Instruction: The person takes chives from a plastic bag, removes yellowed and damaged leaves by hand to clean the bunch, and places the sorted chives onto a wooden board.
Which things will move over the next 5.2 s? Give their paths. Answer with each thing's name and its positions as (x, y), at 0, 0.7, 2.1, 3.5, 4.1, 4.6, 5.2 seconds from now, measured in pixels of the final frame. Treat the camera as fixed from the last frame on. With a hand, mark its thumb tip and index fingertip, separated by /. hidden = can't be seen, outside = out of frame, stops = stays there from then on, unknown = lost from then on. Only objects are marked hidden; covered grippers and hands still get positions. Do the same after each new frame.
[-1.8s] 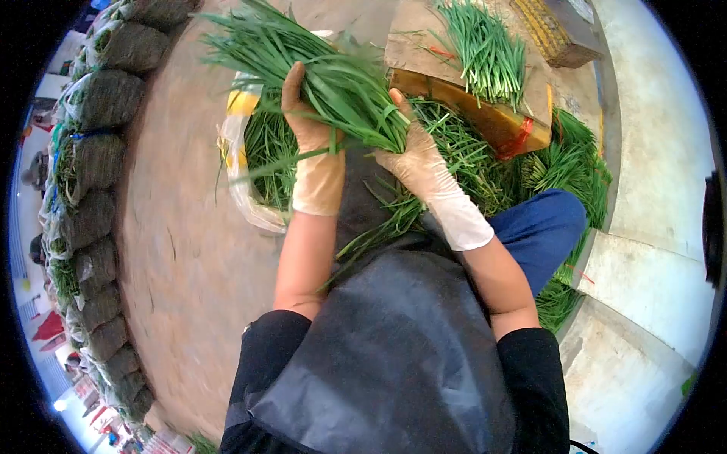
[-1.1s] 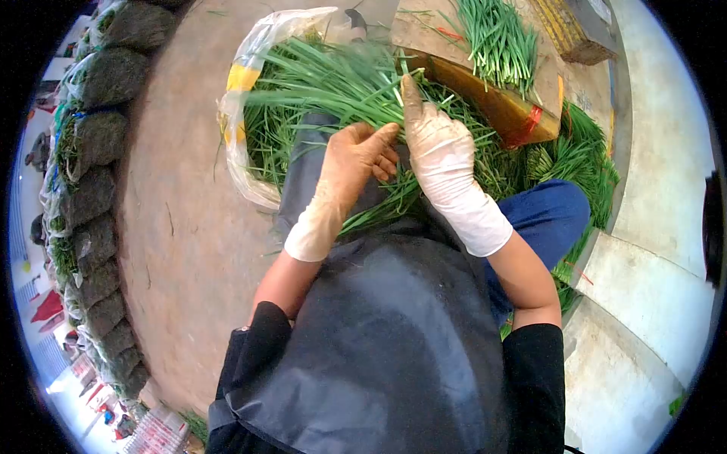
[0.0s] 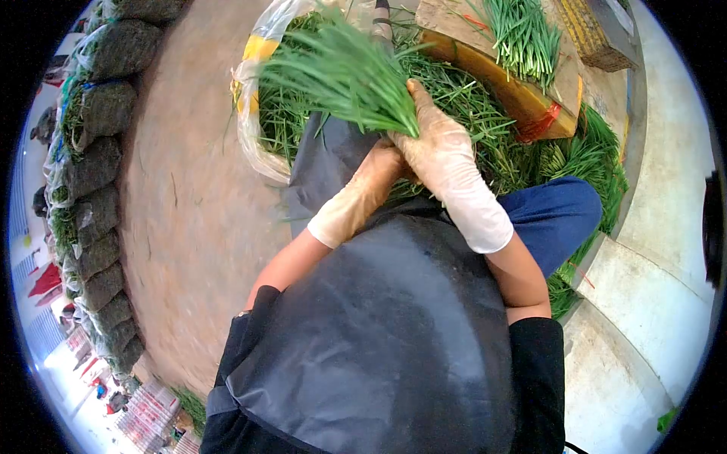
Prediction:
bunch of green chives: (358, 85) (360, 108) (327, 82) outside (411, 48) (375, 33) (346, 22)
left hand: (421, 157)/(426, 151) (385, 137)/(401, 126) (346, 127)/(361, 116) outside (424, 71)/(445, 70) (386, 39)/(411, 34) (346, 22)/(373, 1)
right hand: (394, 128)/(417, 84) (393, 152)/(401, 120) (453, 98)/(442, 102) outside (467, 71)/(479, 41) (456, 170)/(466, 156) (462, 150)/(458, 158)

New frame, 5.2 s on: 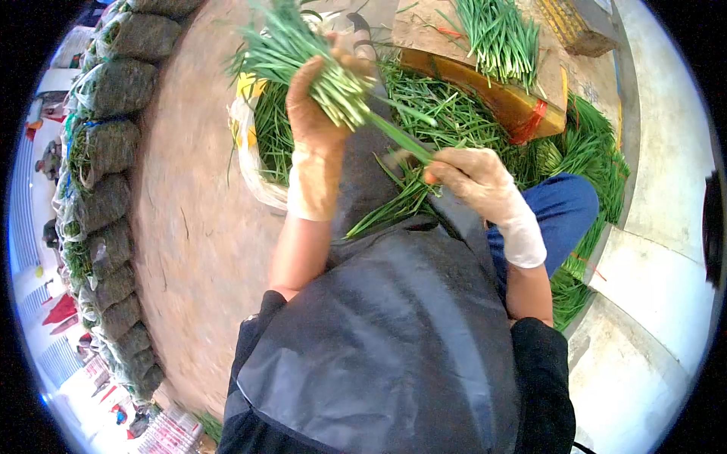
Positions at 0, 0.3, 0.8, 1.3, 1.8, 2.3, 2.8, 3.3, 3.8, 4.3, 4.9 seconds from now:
bunch of green chives: (312, 62) (266, 63) (284, 60) (252, 63) (267, 62) (247, 74) (239, 99) (356, 66) (420, 111) (390, 132) (386, 123)
left hand: (312, 63)/(335, 36) (279, 58)/(295, 30) (298, 61)/(317, 37) (286, 62)/(286, 36) (334, 79)/(325, 50) (289, 74)/(286, 46) (249, 84)/(252, 71) (389, 103)/(397, 87) (400, 195)/(416, 174) (372, 196)/(365, 197) (370, 199)/(361, 158)
right hand: (436, 168)/(435, 176) (475, 149)/(483, 146) (448, 137)/(448, 150) (366, 152)/(356, 117) (348, 101)/(363, 93) (440, 135)/(450, 128) (658, 113)/(648, 121) (435, 78)/(425, 72) (405, 137)/(403, 125) (389, 165)/(376, 160) (372, 152)/(357, 145)

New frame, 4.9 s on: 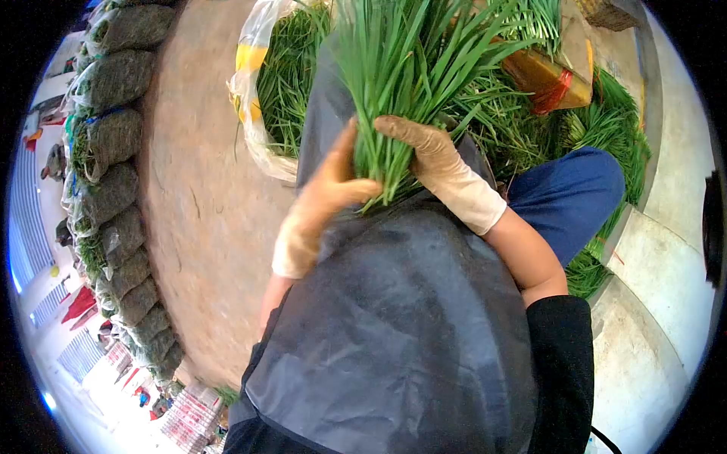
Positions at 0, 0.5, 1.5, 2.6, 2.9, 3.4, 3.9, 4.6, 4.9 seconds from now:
bunch of green chives: (398, 91) (373, 127) (336, 120) (342, 117) (340, 125) (336, 120) (339, 124) (330, 128) (331, 120)
left hand: (382, 179)/(371, 131) (396, 197)/(398, 170) (374, 185)/(374, 169) (363, 170)/(374, 160) (355, 171)/(371, 167) (348, 168)/(360, 160) (362, 184)/(363, 167) (360, 177)/(361, 161) (353, 172)/(355, 160)
right hand: (382, 125)/(366, 117) (505, 95)/(520, 81) (458, 88)/(469, 69) (512, 95)/(483, 90) (447, 145)/(437, 141) (474, 99)/(494, 82) (493, 111)/(488, 105) (372, 147)/(364, 130) (394, 216)/(382, 205)

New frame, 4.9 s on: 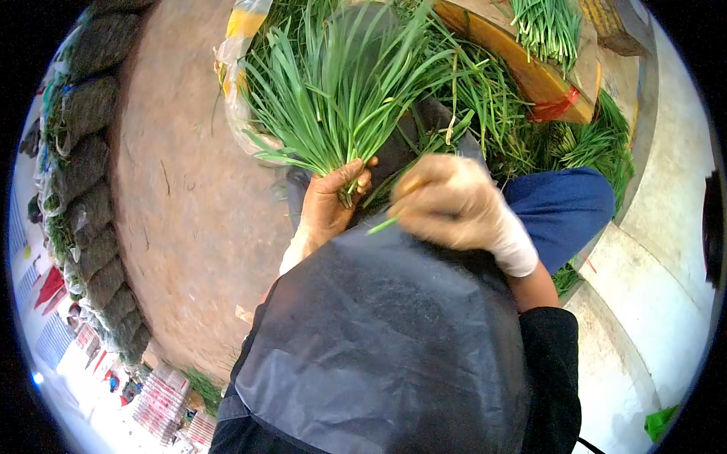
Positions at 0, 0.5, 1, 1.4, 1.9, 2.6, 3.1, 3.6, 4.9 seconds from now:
bunch of green chives: (338, 102) (345, 109) (348, 112) (331, 115) (337, 120) (421, 122) (353, 100) (362, 100) (341, 74)
left hand: (357, 164)/(359, 149) (370, 180)/(369, 156) (363, 184)/(366, 162) (376, 182)/(373, 164) (378, 190)/(377, 177) (390, 198)/(390, 176) (393, 153)/(395, 141) (400, 144)/(400, 130) (374, 119)/(377, 109)
right hand: (411, 223)/(401, 211) (401, 148)/(407, 135) (492, 112)/(489, 94) (353, 131)/(350, 101) (363, 125)/(366, 102) (477, 51)/(448, 43) (419, 136)/(429, 125) (415, 168)/(421, 146) (460, 143)/(465, 137)

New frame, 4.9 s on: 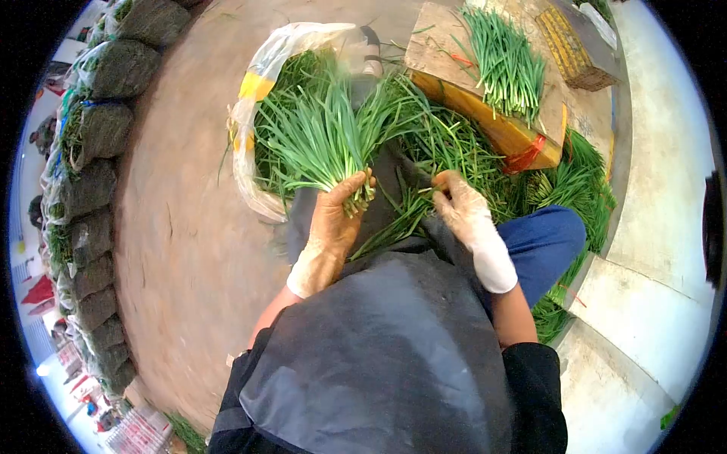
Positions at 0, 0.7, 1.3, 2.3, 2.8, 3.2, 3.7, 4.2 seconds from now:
bunch of green chives: (333, 142) (340, 131) (338, 134) (354, 165) (359, 153) (357, 169) (353, 166) (355, 174)
left hand: (358, 178)/(361, 170) (377, 195)/(374, 178) (371, 200)/(368, 179) (373, 249)/(371, 242) (377, 246)/(372, 239) (362, 249)/(360, 241) (360, 254)/(358, 245) (351, 254)/(351, 246)
right hand: (430, 196)/(434, 191) (430, 192)/(433, 168) (398, 210)/(394, 203) (415, 136)/(416, 129) (389, 178)/(363, 159) (444, 228)/(433, 205) (425, 158)/(417, 145) (435, 170)/(430, 157)

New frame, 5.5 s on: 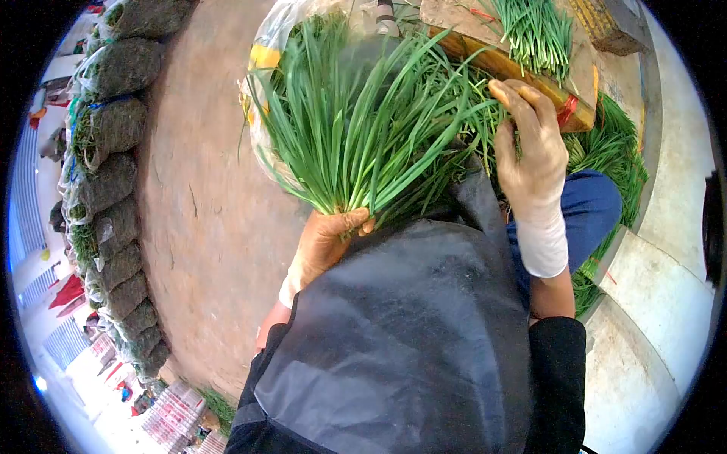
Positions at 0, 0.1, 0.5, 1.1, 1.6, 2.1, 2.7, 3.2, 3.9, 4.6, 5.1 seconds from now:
bunch of green chives: (346, 136) (349, 136) (344, 130) (335, 112) (328, 111) (318, 109) (309, 134) (307, 122) (296, 121) (288, 89) (303, 79)
left hand: (367, 214)/(368, 185) (370, 212)/(369, 183) (379, 199)/(375, 180) (374, 171)/(366, 149) (363, 167)/(388, 111) (341, 116)/(334, 65) (278, 111)/(276, 72) (277, 99)/(276, 57) (248, 91)/(248, 68) (245, 68)/(252, 62) (246, 60)/(255, 47)
right hand: (498, 125)/(491, 94) (457, 142)/(451, 116) (381, 180)/(401, 168) (417, 167)/(425, 138) (402, 163)/(400, 119) (400, 171)/(411, 134) (505, 122)/(491, 112) (403, 164)/(401, 121) (439, 143)/(440, 138) (390, 148)/(388, 135) (423, 47)/(424, 1)

